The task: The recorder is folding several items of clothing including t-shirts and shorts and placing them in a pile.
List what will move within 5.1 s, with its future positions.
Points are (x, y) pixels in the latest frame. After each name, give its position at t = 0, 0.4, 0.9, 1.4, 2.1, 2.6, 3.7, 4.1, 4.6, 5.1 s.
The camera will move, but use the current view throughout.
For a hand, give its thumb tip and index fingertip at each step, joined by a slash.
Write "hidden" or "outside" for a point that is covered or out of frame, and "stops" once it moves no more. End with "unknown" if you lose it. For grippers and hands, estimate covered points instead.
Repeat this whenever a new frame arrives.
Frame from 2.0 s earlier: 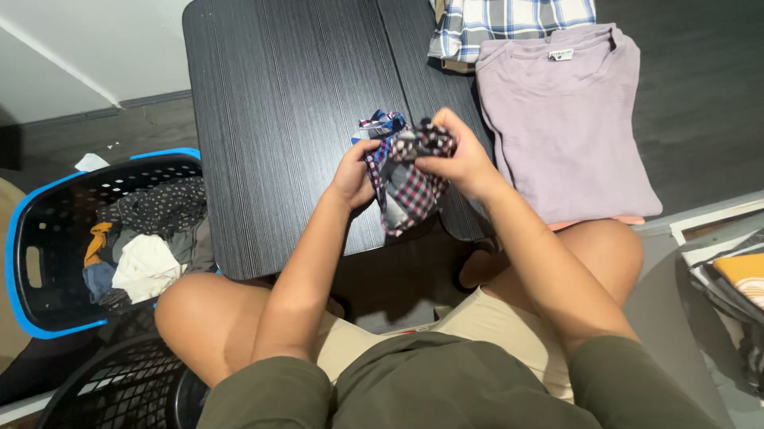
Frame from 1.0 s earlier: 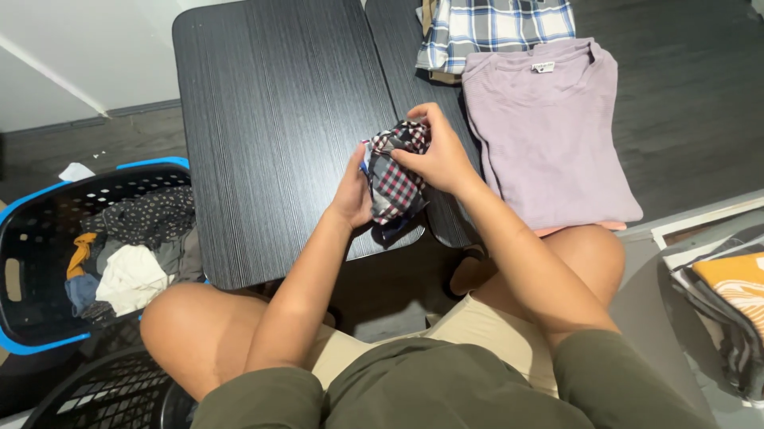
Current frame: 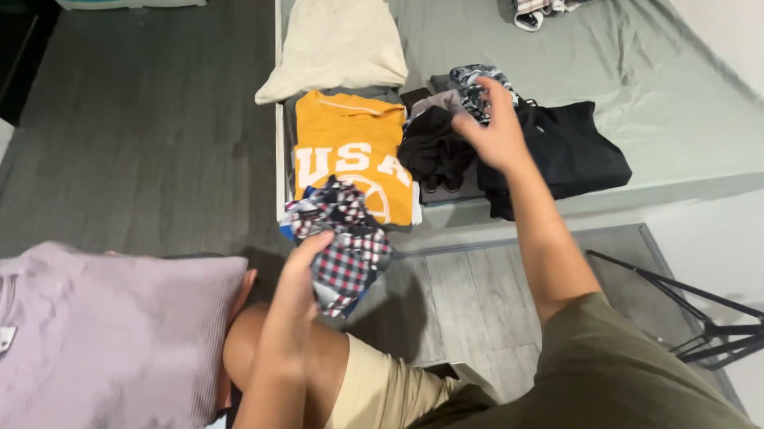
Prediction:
checked and blue patterned shorts bundle: (340, 244) (361, 228) (354, 232) (346, 244) (340, 243) (338, 248) (333, 239) (317, 242) (297, 286) (305, 313)
small mauve shorts: (437, 102) (438, 101) (435, 91) (442, 97) (476, 34) (439, 133) (430, 107) (350, 143) (294, 222) (292, 244)
blue camouflage underwear: hidden hidden hidden hidden (443, 42) (430, 119) stops
small black garment: (436, 145) (436, 145) (436, 145) (436, 145) (451, 74) (434, 165) stops
left hand: (324, 235)/(344, 224) (347, 219)/(359, 209) (341, 221)/(352, 211) (333, 235)/(343, 223) (327, 235)/(339, 221) (326, 240)/(338, 225) (314, 223)/(331, 215) (294, 217)/(315, 211) (265, 230)/(293, 215) (260, 243)/(291, 224)
right hand: (458, 118)/(475, 80) (453, 113)/(458, 104) (443, 96)/(456, 92) (452, 145)/(443, 101) (463, 84)/(485, 52) (454, 152)/(460, 139) (443, 101)/(454, 93) (379, 131)/(383, 111) (307, 223)/(310, 185) (293, 255)/(275, 191)

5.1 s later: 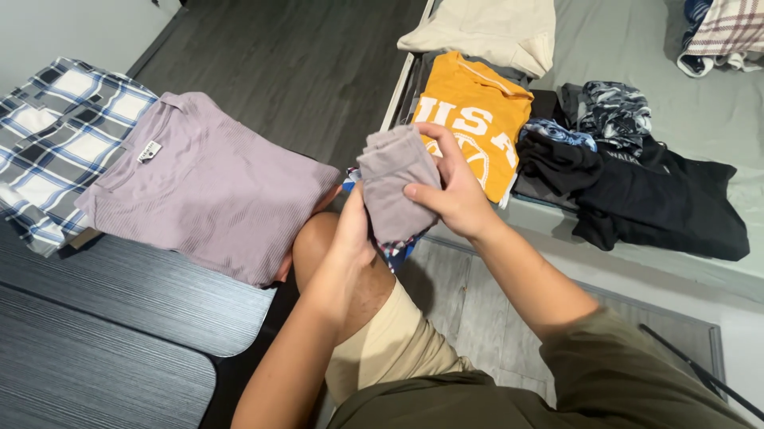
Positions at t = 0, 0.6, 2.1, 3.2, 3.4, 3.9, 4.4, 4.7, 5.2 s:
checked and blue patterned shorts bundle: (392, 248) (402, 236) (472, 150) (480, 144) stops
small mauve shorts: (398, 185) (423, 174) (493, 95) stops
blue camouflage underwear: (561, 132) (561, 132) (561, 132) (561, 132) (561, 132) (565, 107) (621, 64) (577, 115) (566, 125)
small black garment: (559, 162) (559, 162) (559, 162) (559, 162) (559, 162) (559, 162) (559, 162) (559, 162) (551, 141)
left hand: (366, 175)/(397, 170) (418, 173)/(423, 154) (488, 101)/(479, 88) (474, 106)/(452, 89) (467, 110)/(447, 89) (441, 112)/(427, 99) (434, 126)/(428, 110) (437, 127)/(431, 111) (441, 129)/(431, 110)
right hand: (407, 190)/(411, 128) (438, 175)/(451, 114) (515, 87)/(534, 65) (553, 173)/(573, 117) (556, 159)/(575, 118) (555, 129)/(560, 109) (631, 78)/(638, 68) (613, 134)/(607, 102) (563, 164)/(564, 121)

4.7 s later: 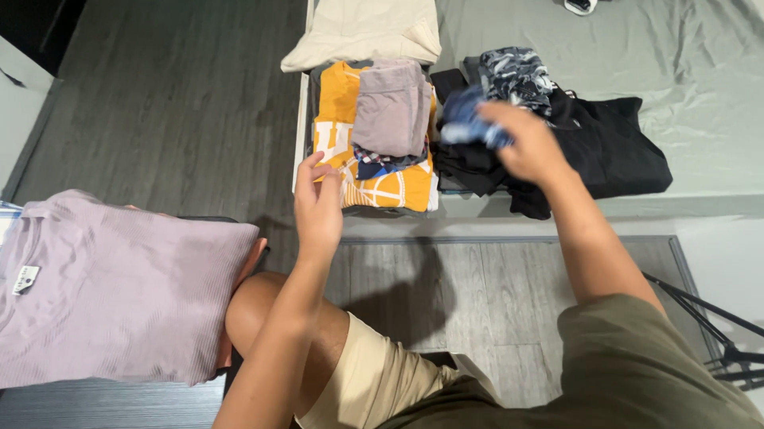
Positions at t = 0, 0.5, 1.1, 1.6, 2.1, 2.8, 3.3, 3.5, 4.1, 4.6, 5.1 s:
blue camouflage underwear: (470, 119) (466, 128) (463, 128) (472, 154) stops
small black garment: (470, 164) (452, 156) (469, 189) stops
gray camouflage underwear: (517, 79) (517, 79) (517, 79) (517, 79) (526, 78) (518, 86) (525, 86) (563, 51) (635, 111) (531, 208) (591, 141)
dark gray boxer shorts: hidden hidden hidden hidden hidden hidden hidden (524, 89) (530, 116) (453, 230) (432, 240)
left hand: (333, 174)/(322, 156) (337, 175)/(322, 156) (338, 180)/(335, 163) (333, 179)/(333, 164) (343, 176)/(341, 159) (442, 155)/(443, 131) (423, 161)/(423, 142) (423, 164)/(426, 149) (486, 184)/(467, 129) (444, 223)/(447, 189) (415, 232)/(416, 219)
right hand: (508, 132)/(492, 104) (471, 171)/(459, 131) (446, 174)/(446, 137) (449, 157)/(450, 124) (529, 59)/(540, 47) (498, 88)/(519, 93) (510, 85)/(518, 91) (550, 48)/(543, 53) (628, 95)/(604, 73) (534, 168)/(507, 166) (604, 123)/(597, 107)

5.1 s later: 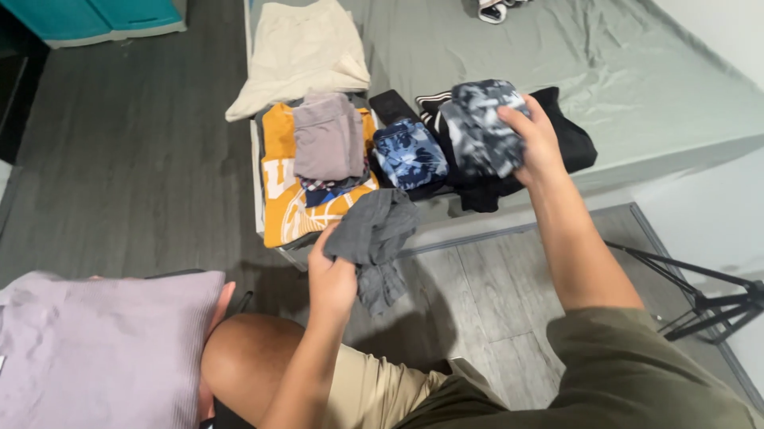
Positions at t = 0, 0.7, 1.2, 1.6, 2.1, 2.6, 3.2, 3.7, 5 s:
gray camouflage underwear: (487, 126) (463, 141) (448, 149) stops
dark gray boxer shorts: (374, 244) (342, 278) (231, 348) outside outside outside outside outside outside
left hand: (356, 240)/(356, 228) (316, 267)/(326, 252) (190, 350)/(199, 319) outside outside outside outside outside outside
right hand: (505, 109)/(499, 96) (473, 123)/(490, 108) (238, 372)/(164, 307) outside outside outside outside outside outside

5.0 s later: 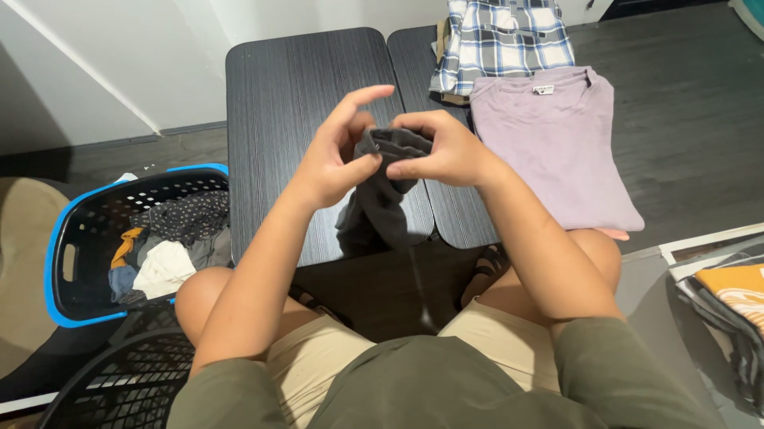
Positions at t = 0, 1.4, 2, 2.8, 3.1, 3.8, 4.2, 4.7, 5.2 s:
dark gray boxer shorts: (384, 185) (377, 186) (457, 223) (725, 335) outside outside outside outside outside
left hand: (376, 166)/(386, 93) (348, 157)/(380, 175) (441, 216)/(444, 216) (692, 290)/(700, 281) outside outside outside outside outside
right hand: (393, 175)/(388, 140) (394, 220)/(375, 200) (466, 202)/(465, 194) (650, 301)/(638, 277) outside outside outside outside outside

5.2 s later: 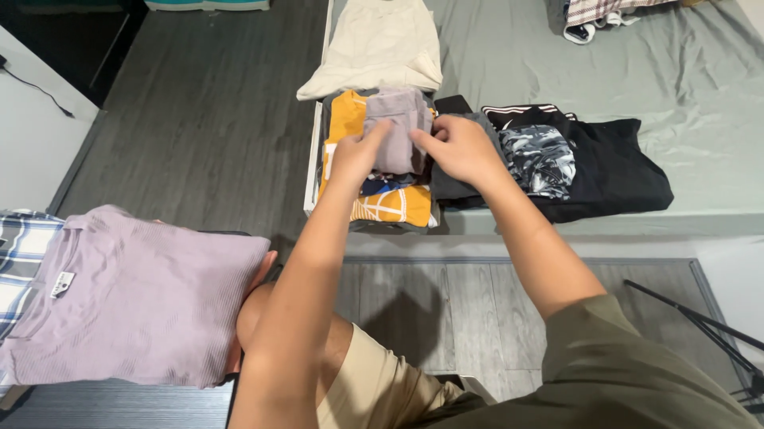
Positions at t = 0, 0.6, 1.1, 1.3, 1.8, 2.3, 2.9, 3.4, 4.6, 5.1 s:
checked and blue patterned shorts bundle: (384, 184) (380, 192) (370, 189) (382, 194) (428, 228) (614, 176) (610, 176) (613, 189) stops
small mauve shorts: (396, 129) (376, 137) (380, 132) (378, 131) (437, 157) (657, 121) (639, 129) (621, 139) stops
left hand: (381, 121)/(380, 137) (367, 139)/(374, 147) (372, 137)/(370, 131) (369, 141)/(367, 132) (432, 170)/(418, 135) (525, 159)/(514, 120) (543, 204)/(551, 144) (540, 224)/(551, 165) (534, 219)/(544, 161) (437, 190)/(430, 169)
right hand: (415, 136)/(431, 135) (385, 148)/(401, 141) (392, 139)/(401, 115) (393, 139)/(392, 119) (446, 160)/(451, 125) (665, 122)/(642, 100) (647, 133)/(648, 122) (631, 134)/(671, 102) (584, 164)/(604, 119) (461, 183)/(462, 160)

